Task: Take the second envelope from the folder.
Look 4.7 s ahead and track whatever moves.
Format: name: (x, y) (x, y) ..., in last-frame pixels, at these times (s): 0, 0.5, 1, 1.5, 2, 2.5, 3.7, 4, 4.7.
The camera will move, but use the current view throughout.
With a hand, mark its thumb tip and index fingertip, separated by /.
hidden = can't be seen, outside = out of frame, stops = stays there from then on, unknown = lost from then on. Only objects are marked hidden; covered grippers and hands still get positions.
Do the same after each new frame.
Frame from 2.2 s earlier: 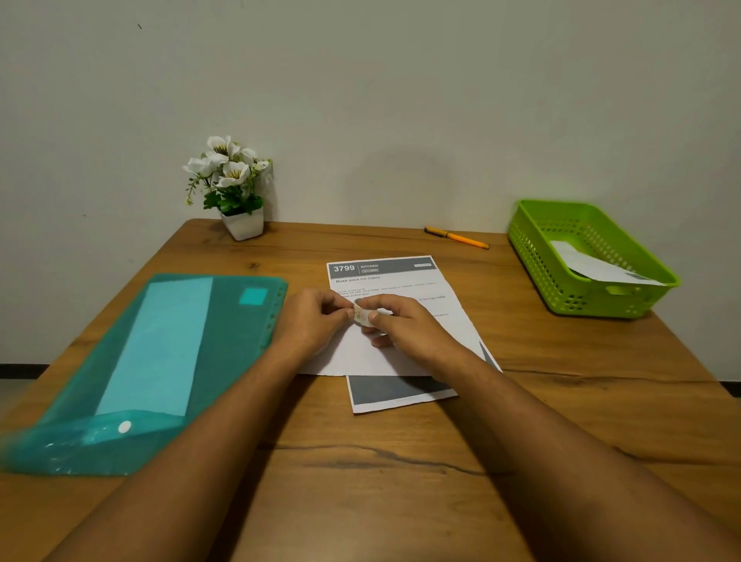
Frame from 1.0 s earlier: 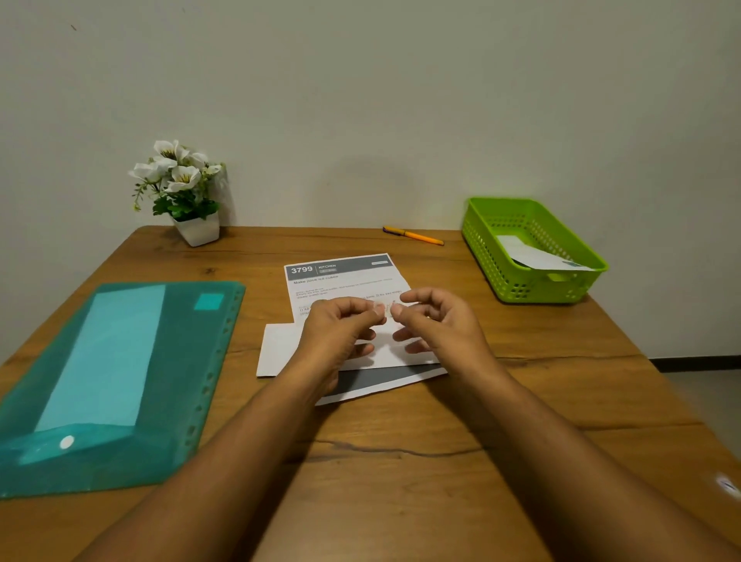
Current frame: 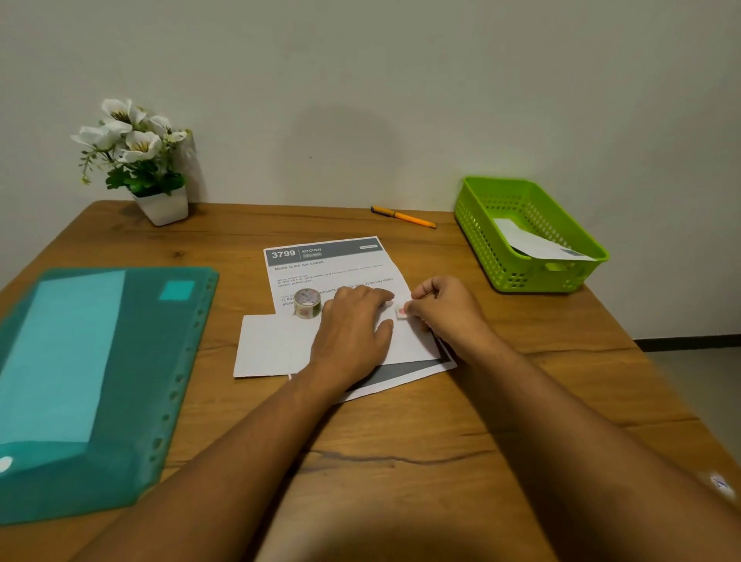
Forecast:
small roll of tape: (307, 304) (307, 304) (307, 304) (307, 304) (307, 304) (301, 298) (298, 230) stops
left hand: (389, 318)/(390, 293) (382, 312)/(397, 304) (383, 312)/(383, 288) (384, 311)/(385, 284) (382, 306)/(383, 280) (317, 300)/(291, 262) (387, 330)/(390, 297) (388, 332)/(387, 297) (318, 341)/(303, 296)
right hand: (405, 307)/(411, 299) (405, 307)/(411, 303) (416, 317)/(406, 309) (415, 333)/(399, 317) (410, 328)/(406, 318) (410, 329)/(406, 318) (405, 329)/(401, 313) (402, 330)/(414, 313) (389, 331)/(399, 308)

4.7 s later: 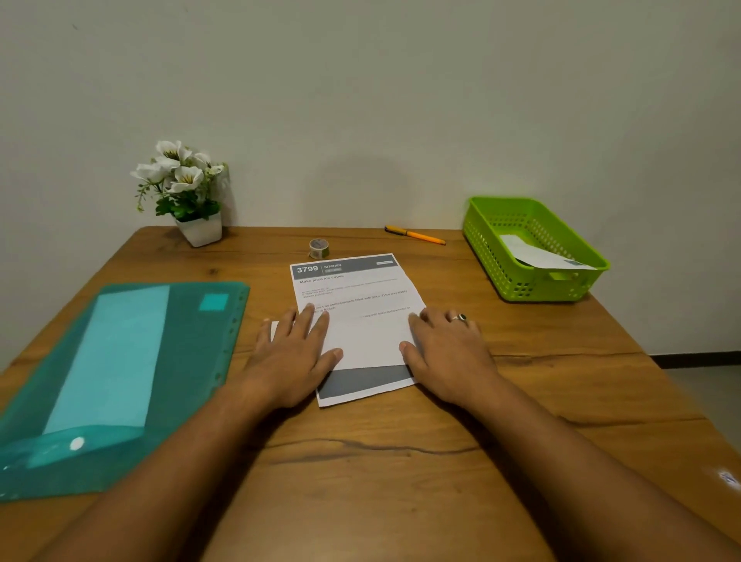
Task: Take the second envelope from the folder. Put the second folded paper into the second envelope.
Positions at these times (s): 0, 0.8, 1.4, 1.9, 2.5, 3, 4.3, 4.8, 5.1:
piece of tape with red mark: (415, 322) (415, 322) (440, 323) (558, 286) (591, 265) (579, 261) (579, 261) hidden hidden
white envelope: (357, 345) (353, 348) (367, 322) (489, 269) (552, 257) (544, 253) stops
printed paper sheet: (360, 316) (360, 316) (360, 316) (360, 316) (360, 316) (360, 316) (359, 346) stops
left hand: (339, 345)/(325, 306) (316, 360)/(303, 326) (305, 285)/(302, 260) (400, 231)/(397, 230) (557, 291)/(554, 261) (511, 295)/(499, 254) (333, 308)/(327, 275) (338, 320)/(331, 276) (341, 319)/(335, 275)
right hand: (404, 336)/(412, 316) (406, 346)/(422, 304) (448, 318)/(446, 322) (577, 284)/(573, 289) (602, 268)/(605, 267) (569, 282)/(583, 282) (380, 297)/(397, 264) (382, 304)/(380, 261) (382, 304)/(382, 277)

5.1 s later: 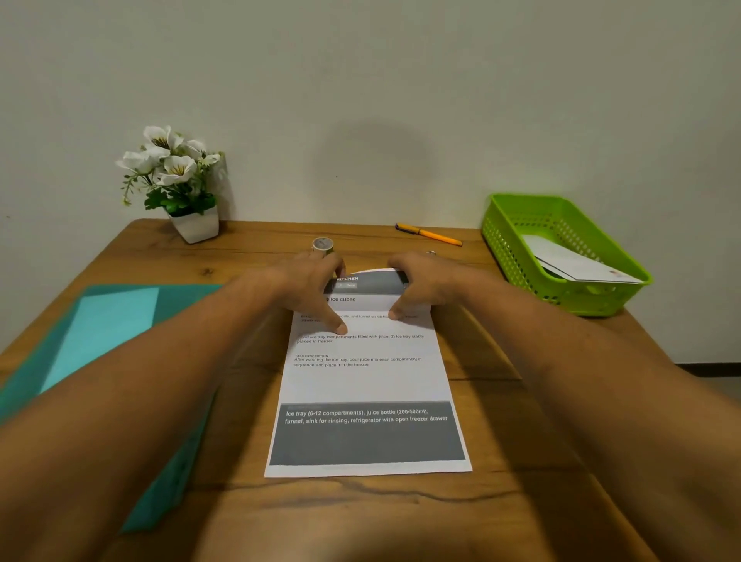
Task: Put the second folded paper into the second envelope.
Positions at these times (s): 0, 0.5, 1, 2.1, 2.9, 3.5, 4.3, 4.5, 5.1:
printed paper sheet: (366, 358) (378, 382) (370, 394) (374, 383) (383, 371) (374, 350) (360, 341) (371, 340) (378, 349)
left hand: (345, 331)/(340, 280) (354, 299)/(357, 288) (357, 341)/(361, 314) (347, 348)/(352, 302) (362, 327)/(355, 289) (340, 315)/(344, 289) (356, 319)/(350, 288) (344, 318)/(327, 282) (349, 334)/(346, 295)
right hand: (390, 315)/(391, 283) (383, 299)/(375, 296) (365, 345)/(372, 329) (398, 348)/(395, 305) (392, 329)/(394, 293) (405, 317)/(401, 296) (364, 318)/(371, 290) (401, 320)/(416, 287) (393, 344)/(393, 293)

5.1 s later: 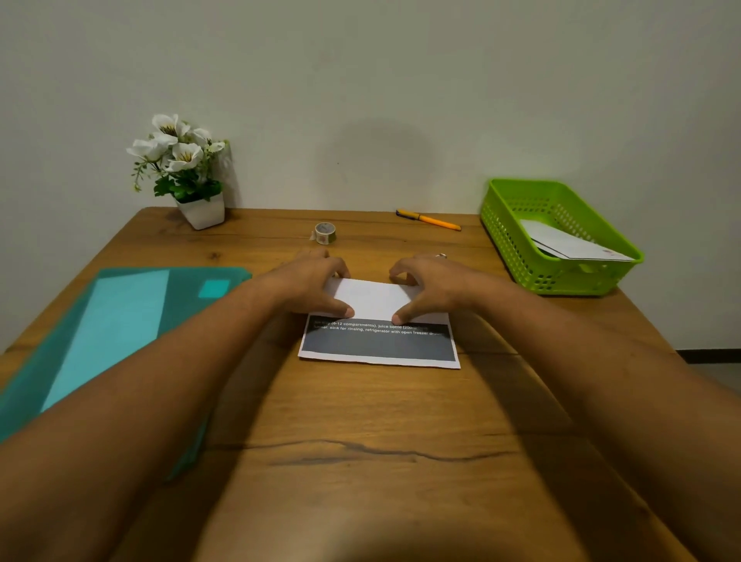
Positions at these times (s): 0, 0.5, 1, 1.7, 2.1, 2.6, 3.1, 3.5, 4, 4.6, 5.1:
printed paper sheet: (377, 323) (370, 301) (366, 301) (373, 300) (370, 311) (362, 299) (341, 283) (290, 245) (321, 228) (359, 266) (345, 284)
left hand: (351, 312)/(347, 276) (353, 283)/(354, 273) (356, 299)/(356, 280) (345, 307)/(329, 273) (347, 328)/(323, 298) (339, 277)/(341, 270) (324, 200)/(336, 220) (230, 163)/(249, 193) (244, 197)/(260, 198) (323, 194)/(317, 170) (323, 199)/(326, 210)
right hand: (393, 321)/(393, 274) (389, 283)/(385, 274) (374, 307)/(385, 295) (408, 305)/(426, 274) (407, 313)/(426, 280) (388, 295)/(393, 254) (349, 233)/(357, 258) (429, 287)/(421, 306) (375, 256)/(373, 254) (353, 211)/(351, 215) (331, 219)/(343, 248)

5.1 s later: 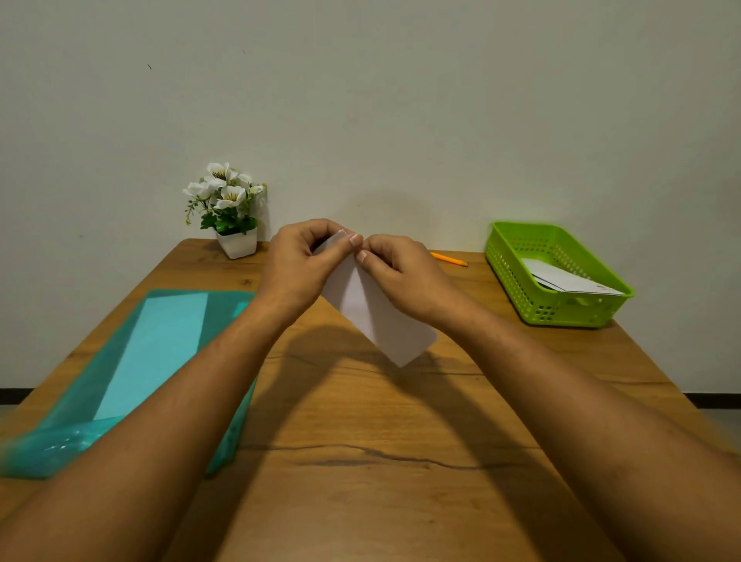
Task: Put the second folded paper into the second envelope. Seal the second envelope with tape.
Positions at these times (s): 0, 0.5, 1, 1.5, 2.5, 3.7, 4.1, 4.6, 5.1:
printed paper sheet: (374, 301) (360, 309) (389, 320) stops
white envelope: (156, 349) (156, 349) (156, 349) (156, 349) (156, 349) (136, 368) (146, 368) (153, 397) (131, 261)
teal plastic folder: (152, 377) (152, 377) (152, 377) (152, 377) (152, 377) (146, 411) (151, 411) (154, 402) (152, 397)
left hand: (356, 234)/(357, 243) (315, 258)/(316, 270) (361, 327)/(362, 306) (360, 324)/(355, 299) (171, 359)/(178, 348) (96, 416)/(97, 419) (124, 467)/(122, 407) (121, 439)/(121, 408) (100, 418)/(128, 421)
right hand: (361, 250)/(369, 275) (430, 306)/(426, 320) (430, 302)/(430, 288) (386, 323)/(398, 299) (218, 374)/(225, 357) (147, 434)/(147, 420) (105, 436)/(116, 430) (151, 440)/(160, 427) (120, 250)/(120, 261)

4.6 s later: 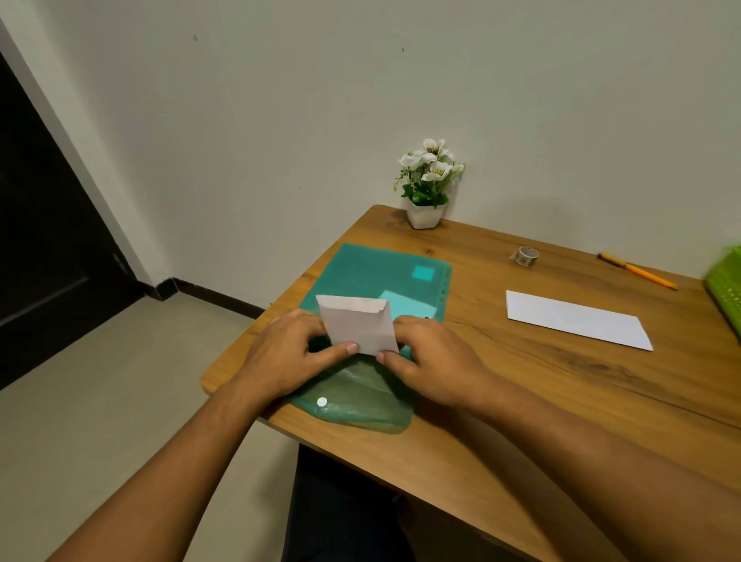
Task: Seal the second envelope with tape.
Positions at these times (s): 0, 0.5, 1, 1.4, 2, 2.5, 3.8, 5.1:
printed paper sheet: (577, 320) (577, 320) (577, 320) (577, 320) (577, 320) (577, 320) (606, 351) (583, 352)
white envelope: (370, 322) (406, 207) (425, 244) (429, 255) (492, 262) (505, 272) (487, 265) (484, 266)
teal plastic folder: (370, 326) (369, 322) (374, 317) (370, 318) (354, 311) stops
left hand: (357, 344)/(348, 322) (355, 322)/(350, 334) (353, 345)/(346, 337) (359, 343)/(359, 316) (475, 280)/(486, 260) (484, 288)/(492, 252) (520, 298)/(526, 290) (522, 304)/(535, 287)
right hand: (375, 353)/(376, 346) (428, 195)/(418, 204) (448, 246)/(438, 245) (456, 259)/(445, 248) (563, 281)/(543, 278) (557, 294)/(568, 293) (589, 358)/(613, 334) (599, 325)/(584, 317)

